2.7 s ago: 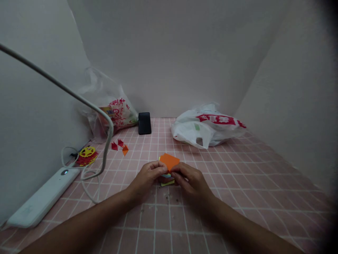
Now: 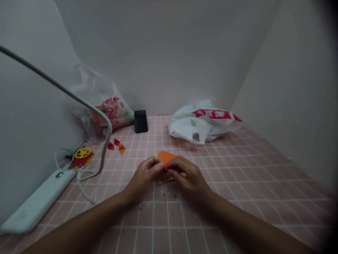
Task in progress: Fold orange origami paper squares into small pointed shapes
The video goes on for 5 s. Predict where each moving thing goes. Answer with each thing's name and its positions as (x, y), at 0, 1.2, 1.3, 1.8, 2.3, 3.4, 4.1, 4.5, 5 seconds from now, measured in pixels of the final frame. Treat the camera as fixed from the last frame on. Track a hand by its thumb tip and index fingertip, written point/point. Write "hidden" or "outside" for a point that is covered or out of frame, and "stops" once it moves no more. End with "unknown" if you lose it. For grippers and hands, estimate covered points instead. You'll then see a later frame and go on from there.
left hand: (164, 163)/(162, 167) (170, 171)/(166, 162) (170, 172)/(166, 163) (169, 170)/(166, 163) (167, 167)/(165, 162) (166, 169)/(164, 163) (168, 171)/(163, 161) (170, 173)/(164, 164) (171, 175)/(165, 166)

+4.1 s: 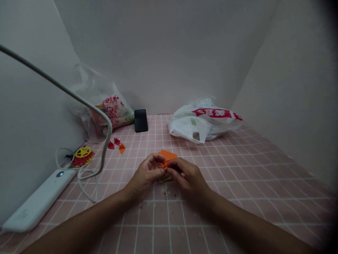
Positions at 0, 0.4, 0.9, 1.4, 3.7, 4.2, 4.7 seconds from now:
small folded orange paper piece: (165, 167) (166, 167) (168, 169) (168, 172) (123, 140) stops
orange origami paper square: (167, 155) (167, 155) (167, 155) (167, 155) (167, 155) (161, 166) (163, 160)
left hand: (168, 170)/(163, 160) (170, 172)/(164, 163) (171, 174)/(165, 165) (171, 170)/(166, 167) (119, 132)/(118, 128) (165, 173)/(166, 157) (160, 167)/(164, 160)
right hand: (170, 169)/(167, 170) (171, 167)/(170, 169) (173, 166)/(170, 168) (172, 167)/(168, 168) (177, 155)/(174, 155) (170, 171)/(166, 159) (172, 168)/(166, 164)

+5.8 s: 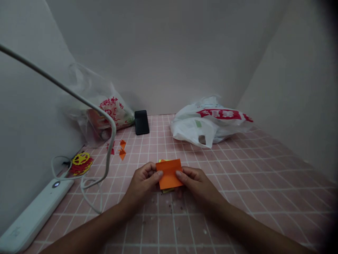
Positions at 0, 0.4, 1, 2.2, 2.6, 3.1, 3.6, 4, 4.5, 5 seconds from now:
orange origami paper square: (170, 174) (169, 177) (170, 176) (171, 182) (169, 189) (169, 189) (169, 188) (168, 188) (170, 187) (171, 191)
left hand: (164, 171)/(161, 174) (167, 173)/(161, 175) (166, 175)/(163, 172) (158, 176)/(161, 179) (171, 181)/(168, 187) (170, 181)/(166, 187) (171, 180)/(168, 186) (170, 176)/(168, 188) (170, 179)/(167, 188) (171, 183)/(168, 192)
right hand: (174, 171)/(174, 182) (173, 174)/(175, 176) (175, 173)/(172, 170) (182, 181)/(181, 185) (179, 187)/(177, 191) (177, 185)/(175, 189) (177, 186)/(177, 190) (177, 186)/(177, 190) (175, 177)/(173, 178) (170, 181)/(174, 185)

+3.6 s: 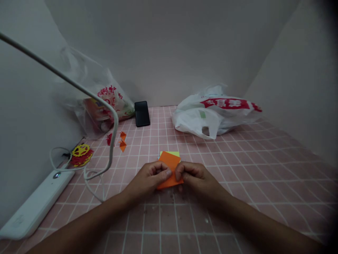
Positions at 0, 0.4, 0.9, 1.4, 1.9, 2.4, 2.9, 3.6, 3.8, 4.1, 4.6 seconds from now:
orange origami paper square: (171, 179) (170, 179) (172, 178) (173, 182) (173, 181) (174, 181) (174, 182) (173, 178) (174, 179) (173, 178) (174, 169)
right hand: (180, 177)/(180, 181) (179, 177)/(179, 181) (177, 168)/(175, 169) (172, 172)/(176, 176) (172, 171)/(175, 177) (173, 170)/(177, 178) (172, 171)/(177, 177) (174, 171)/(179, 176) (174, 170)/(177, 177) (174, 170)/(179, 177) (175, 165)/(180, 172)

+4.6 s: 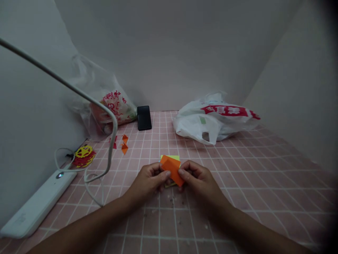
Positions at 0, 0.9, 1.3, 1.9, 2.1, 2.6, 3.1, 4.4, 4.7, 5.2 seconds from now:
orange origami paper square: (174, 173) (173, 176) (173, 181) (174, 182) (174, 182) (170, 178) (169, 185) (167, 167) (170, 171) (170, 178)
left hand: (173, 172)/(168, 178) (172, 173)/(173, 178) (173, 175)/(167, 181) (173, 178)/(166, 184) (173, 175)/(166, 182) (169, 172)/(163, 178) (170, 172)/(164, 177) (166, 165)/(164, 173) (173, 175)/(165, 178) (172, 173)/(168, 179)
right hand: (176, 169)/(180, 176) (175, 170)/(180, 183) (174, 172)/(178, 179) (171, 175)/(172, 182) (173, 172)/(175, 184) (170, 176)/(176, 190) (168, 179)/(176, 189) (176, 167)/(175, 176) (177, 168)/(180, 176) (176, 169)/(180, 176)

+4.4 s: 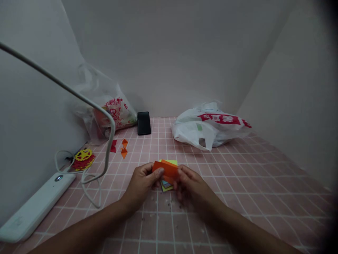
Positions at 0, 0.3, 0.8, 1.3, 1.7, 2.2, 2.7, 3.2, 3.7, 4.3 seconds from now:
orange origami paper square: (166, 171) (168, 174) (168, 181) (172, 182) (167, 179) (168, 184) stops
left hand: (165, 169)/(162, 177) (171, 178)/(163, 181) (170, 177)/(166, 182) (172, 180)/(165, 182) (168, 172)/(162, 176) (170, 178)/(165, 182) (170, 178)/(166, 183) (170, 178)/(168, 183) (170, 175)/(165, 182) (170, 176)/(164, 181)
right hand: (174, 171)/(173, 180) (175, 171)/(178, 180) (174, 173)/(177, 179) (173, 175)/(177, 181) (170, 179)/(176, 181) (171, 178)/(174, 178) (176, 180)/(174, 179) (178, 181)/(175, 182) (175, 181)/(174, 178) (175, 178)/(175, 174)

